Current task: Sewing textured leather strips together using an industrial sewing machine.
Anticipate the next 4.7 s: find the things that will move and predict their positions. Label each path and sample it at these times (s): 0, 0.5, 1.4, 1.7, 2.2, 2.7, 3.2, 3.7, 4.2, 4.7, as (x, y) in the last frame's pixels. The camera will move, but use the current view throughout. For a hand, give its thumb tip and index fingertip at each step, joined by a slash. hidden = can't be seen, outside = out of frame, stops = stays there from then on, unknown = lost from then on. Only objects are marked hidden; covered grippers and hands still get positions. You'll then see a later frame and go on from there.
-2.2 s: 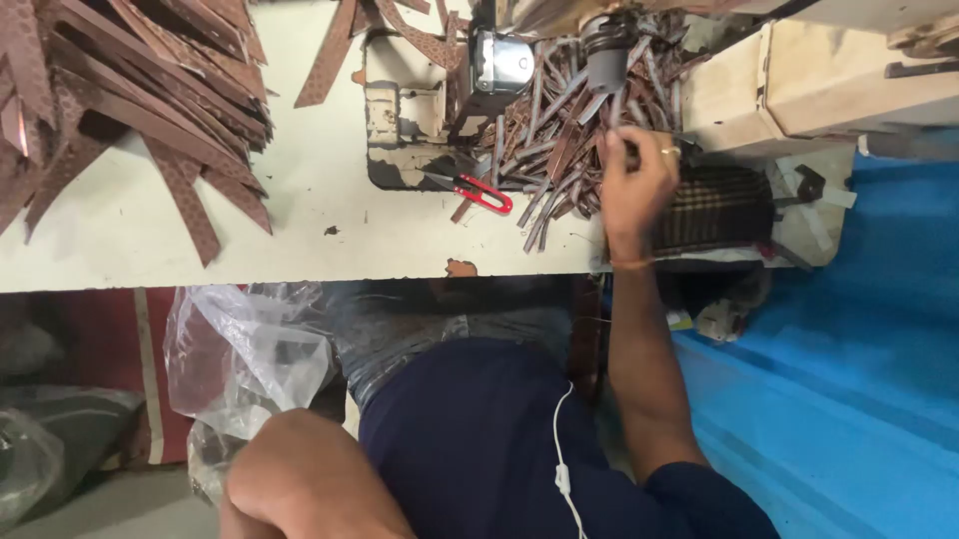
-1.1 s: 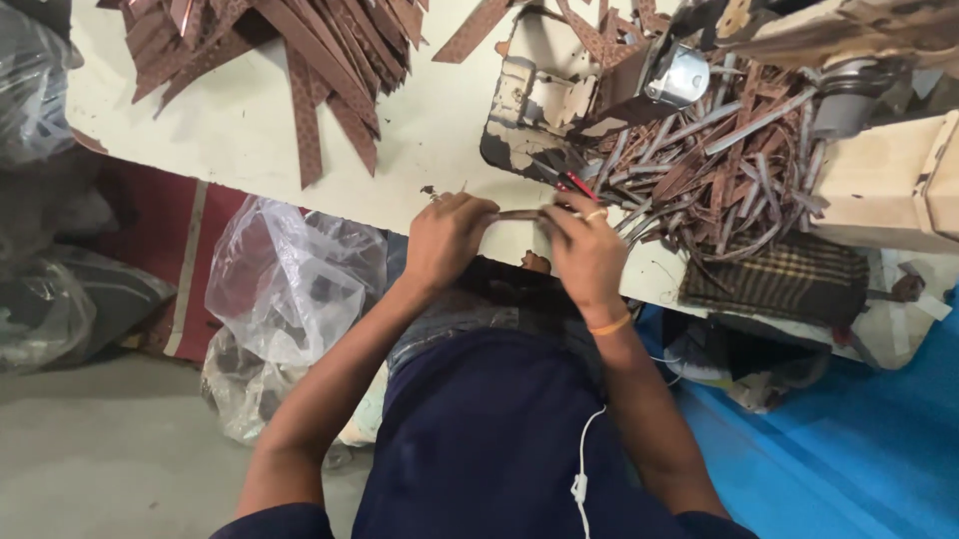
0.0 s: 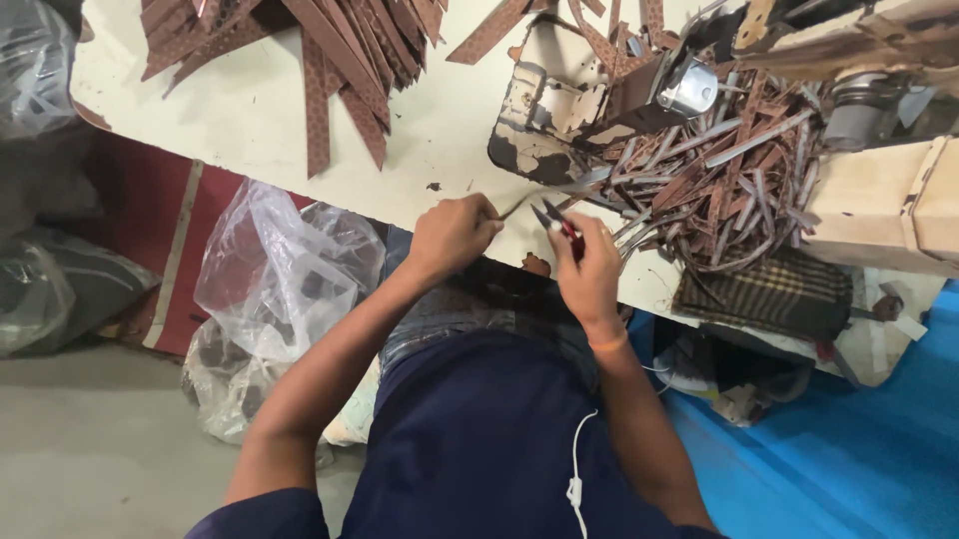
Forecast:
red-handled thread snips: (562, 228) (542, 224) (574, 200) (597, 188) (618, 206) stops
thin brown leather strip: (527, 198) (525, 190) (520, 189) (518, 188) (514, 197) (499, 207) (550, 209) (586, 221) (588, 237) (581, 268)
V-shaped textured leather strap: hidden hidden hidden hidden hidden hidden (343, 3) (522, 113) (613, 234) (611, 228)
left hand: (501, 225)/(493, 219) (481, 228)/(500, 215) (476, 226)/(498, 214) (475, 226)/(496, 214) (476, 228)/(496, 217) (483, 222)/(476, 222) (393, 6)/outside (499, 124)/(515, 101) (590, 222)/(595, 205) (580, 222)/(583, 209)
right hand: (554, 232)/(565, 220) (545, 220)/(548, 202) (565, 204)/(571, 194) (579, 201)/(592, 192) (543, 185)/(545, 183) (511, 206)/(510, 195) (549, 214)/(534, 210) (587, 228)/(585, 211) (591, 241)/(589, 213) (594, 277)/(597, 260)

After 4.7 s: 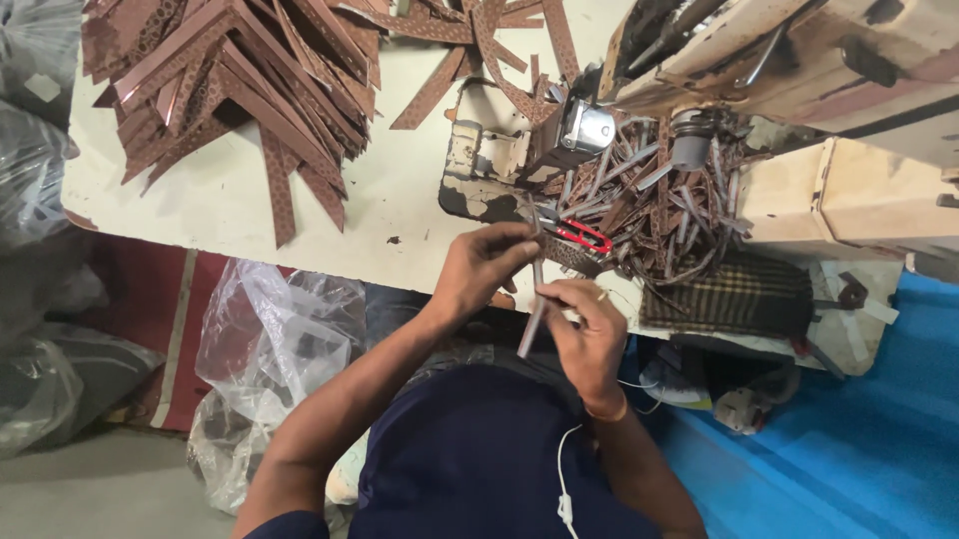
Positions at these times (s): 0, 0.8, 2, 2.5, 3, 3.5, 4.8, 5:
red-handled thread snips: (577, 232) (577, 232) (577, 232) (577, 232) (577, 232) (577, 232) (556, 224) (564, 245)
thin brown leather strip: (536, 292) (544, 279) (552, 270) (547, 246) (551, 170) (549, 149) (504, 103) (493, 130)
V-shaped textured leather strap: (557, 252) (550, 288) (553, 307) (548, 280) (574, 152) (570, 137) (558, 131) (568, 134)
left hand: (531, 250)/(534, 238) (533, 301)/(539, 272) (538, 305)/(529, 297) (536, 272)/(527, 256) (564, 148)/(551, 122) (556, 132)/(546, 111) (515, 126)/(468, 58) (482, 151)/(468, 128)
right hand: (546, 299)/(546, 283) (555, 273)/(555, 265) (564, 249)/(588, 242) (542, 289)/(560, 249) (567, 175)/(580, 134) (563, 162)/(582, 123) (561, 232)/(568, 220) (575, 230)/(569, 226)

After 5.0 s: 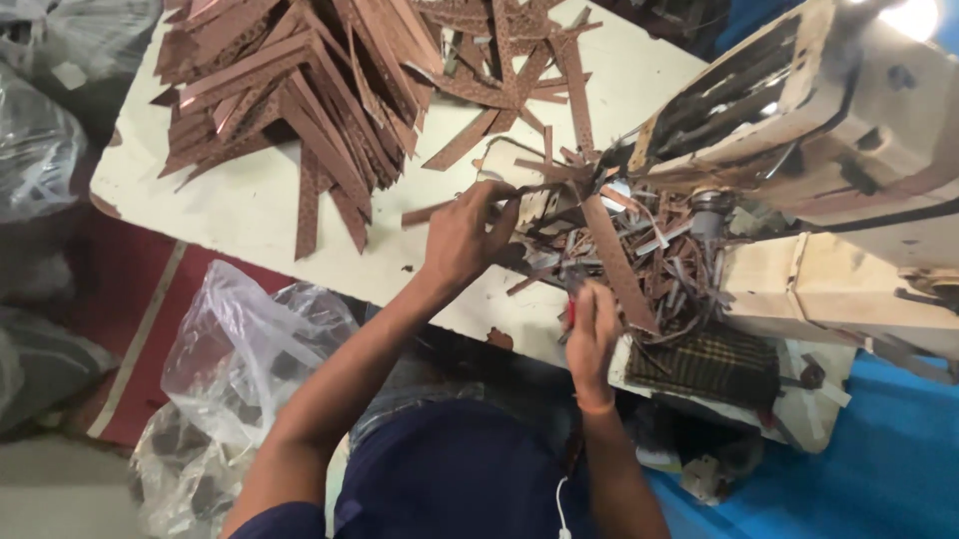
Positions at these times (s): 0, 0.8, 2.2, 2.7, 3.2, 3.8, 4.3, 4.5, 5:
red-handled thread snips: (572, 299) (558, 261) (561, 268) (561, 268) (561, 268) (561, 268) (535, 275) (535, 271) (532, 298)
V-shaped textured leather strap: (589, 202) (589, 202) (586, 152) (599, 154) (544, 88) (557, 169) stops
thin brown leather strip: hidden hidden hidden hidden hidden (597, 295) (507, 307) (506, 306) (497, 298)
left hand: (515, 205)/(506, 183) (477, 217)/(474, 212) (581, 201)/(581, 167) (585, 164)/(596, 172) (558, 106)/(555, 124) (548, 288)/(556, 273) (481, 305)/(483, 298) (475, 305)/(475, 299) (457, 319)/(471, 303)
right hand: (586, 287)/(580, 282) (561, 235)/(539, 242) (620, 238)/(632, 190) unknown

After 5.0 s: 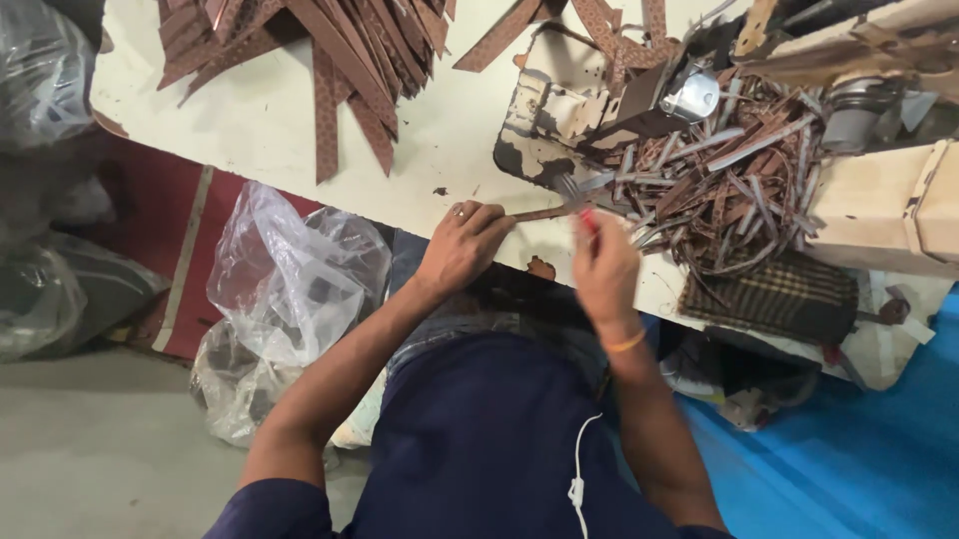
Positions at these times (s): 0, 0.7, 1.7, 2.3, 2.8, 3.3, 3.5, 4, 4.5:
red-handled thread snips: (581, 213) (582, 238) (641, 229) stops
thin brown leather strip: (539, 214) (536, 215) (527, 217) (517, 213) (590, 185) (605, 199) (609, 193) (605, 204) (587, 229)
V-shaped textured leather strap: hidden hidden hidden hidden outside (570, 208) (581, 220) (610, 242) (606, 233)
left hand: (494, 237)/(510, 219) (489, 239)/(508, 220) (490, 237)/(505, 221) (489, 238)/(506, 210) outside (547, 268)/(554, 240) (585, 260)/(601, 222) (588, 225)/(592, 217) (578, 216)/(588, 209)
right hand: (574, 222)/(583, 220) (561, 244)/(569, 249) (558, 213)/(556, 205) (542, 227)/(525, 210) (580, 221)/(576, 206) (594, 235)/(579, 229) (608, 240)/(595, 234) (597, 246)/(594, 221) (585, 249)/(584, 225)

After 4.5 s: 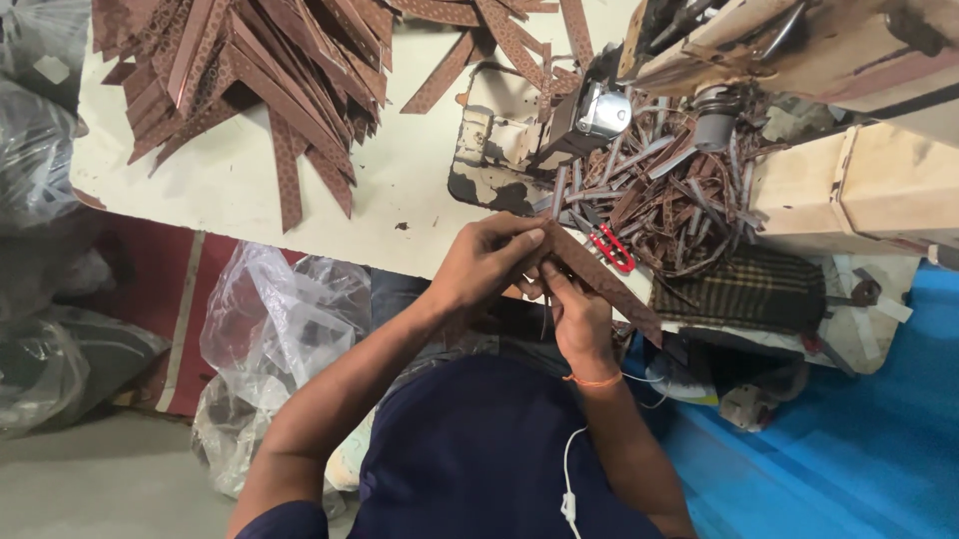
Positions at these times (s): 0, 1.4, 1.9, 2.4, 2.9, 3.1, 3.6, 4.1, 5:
red-handled thread snips: (605, 244) (605, 244) (605, 244) (605, 244) (605, 244) (605, 244) (605, 244) (595, 235) (527, 181)
thin brown leather strip: (550, 247) (562, 254) (557, 240) (563, 181) (559, 147) (568, 138) (581, 112) (536, 86) (528, 94)
V-shaped textured leather strap: (566, 249) (560, 288) (558, 277) (588, 131) (579, 101) (589, 91) (574, 89) (567, 103) (577, 109)
left hand: (535, 236)/(546, 229) (545, 286)/(538, 268) (545, 277)/(536, 266) (582, 144)/(565, 120) (571, 117)/(561, 98) (572, 110)/(564, 72) (557, 117)/(563, 89) (525, 93)/(522, 57) (481, 163)/(467, 152)
right hand: (550, 267)/(547, 244) (568, 245)/(593, 240) (576, 238)/(596, 222) (583, 176)/(598, 125) (581, 145)/(599, 105) (589, 130)/(608, 88) (629, 210)/(635, 202) (594, 237)/(602, 224) (535, 157)/(521, 185)

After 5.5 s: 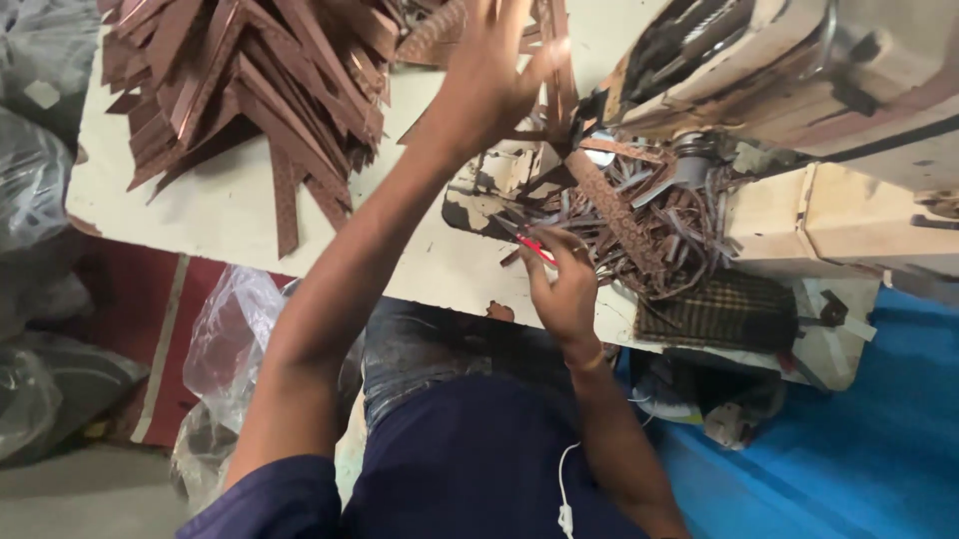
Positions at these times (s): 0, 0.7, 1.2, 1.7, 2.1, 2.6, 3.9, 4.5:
red-handled thread snips: (532, 244) (542, 234) (542, 234) (542, 234) (542, 234) hidden (527, 245) (531, 287)
V-shaped textured leather strap: (572, 150) (553, 116) (573, 104) (536, 52) (538, 115) stops
thin brown leather strip: hidden hidden hidden hidden hidden (649, 207) (503, 279) (509, 269)
left hand: (560, 40)/(541, 2) (557, 180)/(552, 131) (554, 126)/(565, 123) (519, 65)/(519, 92) (514, 209)/(519, 229) (569, 244)/(578, 229) (461, 292)/(470, 259) (477, 300)/(485, 274)
right hand: (525, 249)/(536, 231) (575, 199)/(595, 132) unknown

